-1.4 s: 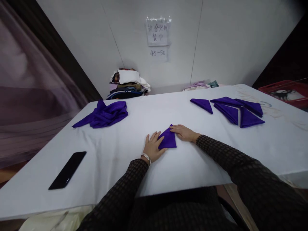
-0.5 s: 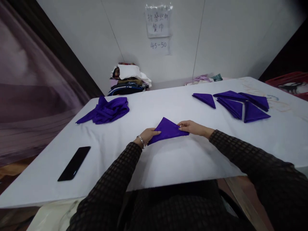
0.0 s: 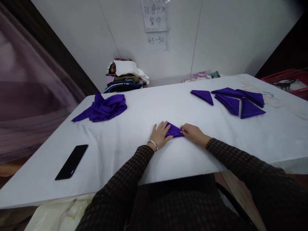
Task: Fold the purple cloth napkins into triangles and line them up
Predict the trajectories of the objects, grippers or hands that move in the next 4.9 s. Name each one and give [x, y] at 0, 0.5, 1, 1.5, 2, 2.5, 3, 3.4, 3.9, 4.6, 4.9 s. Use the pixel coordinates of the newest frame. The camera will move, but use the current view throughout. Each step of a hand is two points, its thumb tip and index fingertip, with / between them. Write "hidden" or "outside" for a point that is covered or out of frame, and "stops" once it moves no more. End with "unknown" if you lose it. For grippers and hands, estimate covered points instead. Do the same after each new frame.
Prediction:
left hand: [170, 136]/[169, 126] [170, 138]/[173, 129] [171, 139]/[172, 128] [167, 140]/[165, 129] [152, 129]/[151, 125] [160, 131]/[157, 126] [177, 136]/[172, 125] [176, 135]/[172, 125] [170, 137]/[172, 127] [172, 135]/[169, 125] [174, 136]/[169, 124]
right hand: [181, 132]/[178, 129] [151, 134]/[152, 123] [165, 134]/[168, 125] unknown

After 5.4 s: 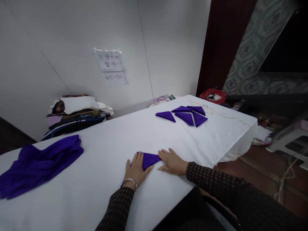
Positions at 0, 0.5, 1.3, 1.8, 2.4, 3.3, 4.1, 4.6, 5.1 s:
purple cloth napkin: [148, 160] [146, 161] [141, 164] [137, 165] [143, 165] [138, 166] stops
left hand: [151, 165]/[143, 153] [144, 169]/[144, 155] [141, 172]/[136, 159] [129, 177]/[126, 167] [147, 168]/[140, 157] [132, 188]/[124, 174] [144, 168]/[139, 157] [137, 178]/[131, 165] [128, 190]/[125, 181]
right hand: [159, 170]/[155, 153] [135, 174]/[136, 155] [138, 174]/[138, 157] [138, 175]/[138, 158] [141, 174]/[138, 157] [139, 176]/[139, 158] [142, 173]/[138, 158] [140, 176]/[139, 159] [142, 174]/[141, 159]

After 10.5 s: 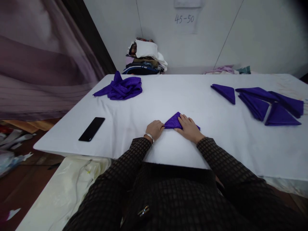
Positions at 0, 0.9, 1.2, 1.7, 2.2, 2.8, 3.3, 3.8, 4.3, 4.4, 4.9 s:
left hand: [164, 127]/[164, 126] [162, 127]/[161, 129] [161, 127]/[160, 130] [160, 128]/[161, 128] [161, 127]/[163, 127] [160, 128]/[160, 130] [159, 123]/[160, 121] [178, 117]/[175, 111] [167, 118]/[164, 112] [167, 117]/[163, 111] [184, 123]/[181, 114]

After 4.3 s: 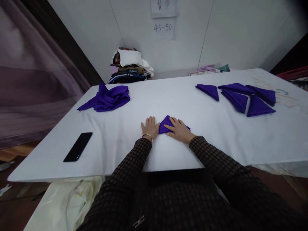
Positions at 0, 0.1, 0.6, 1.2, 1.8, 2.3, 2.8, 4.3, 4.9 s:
purple cloth napkin: [166, 126] [166, 126] [170, 127] [171, 124] stops
left hand: [158, 123]/[154, 117] [158, 122]/[154, 116] [175, 126]/[171, 117] [177, 128]/[173, 118] [177, 128]/[173, 119] [177, 128]/[172, 119] [175, 128]/[175, 119] [172, 130]/[177, 124] [174, 130]/[174, 122]
right hand: [167, 134]/[164, 125] [167, 134]/[164, 125] [168, 132]/[168, 120] [194, 128]/[191, 123] [188, 128]/[185, 125] [189, 127]/[185, 127] [189, 127]/[189, 129] [167, 133]/[170, 120] [174, 136]/[177, 123]

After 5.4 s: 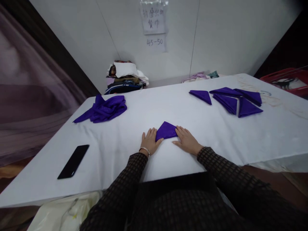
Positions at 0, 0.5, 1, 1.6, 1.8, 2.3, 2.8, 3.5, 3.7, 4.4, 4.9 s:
left hand: [162, 138]/[156, 129] [170, 131]/[167, 123] [170, 130]/[167, 123] [169, 130]/[166, 122] [169, 130]/[166, 122] [168, 130]/[166, 122] [167, 133]/[169, 124] [169, 130]/[166, 123] [169, 130]/[166, 123] [166, 132]/[167, 124] [161, 133]/[157, 125]
right hand: [172, 142]/[174, 129] [172, 142]/[173, 129] [171, 142]/[174, 129] [170, 142]/[173, 127] [170, 142]/[173, 128] [168, 137]/[171, 126] [157, 126]/[160, 121] [170, 133]/[172, 122] [172, 133]/[174, 123] [158, 127]/[161, 121] [158, 128]/[161, 122]

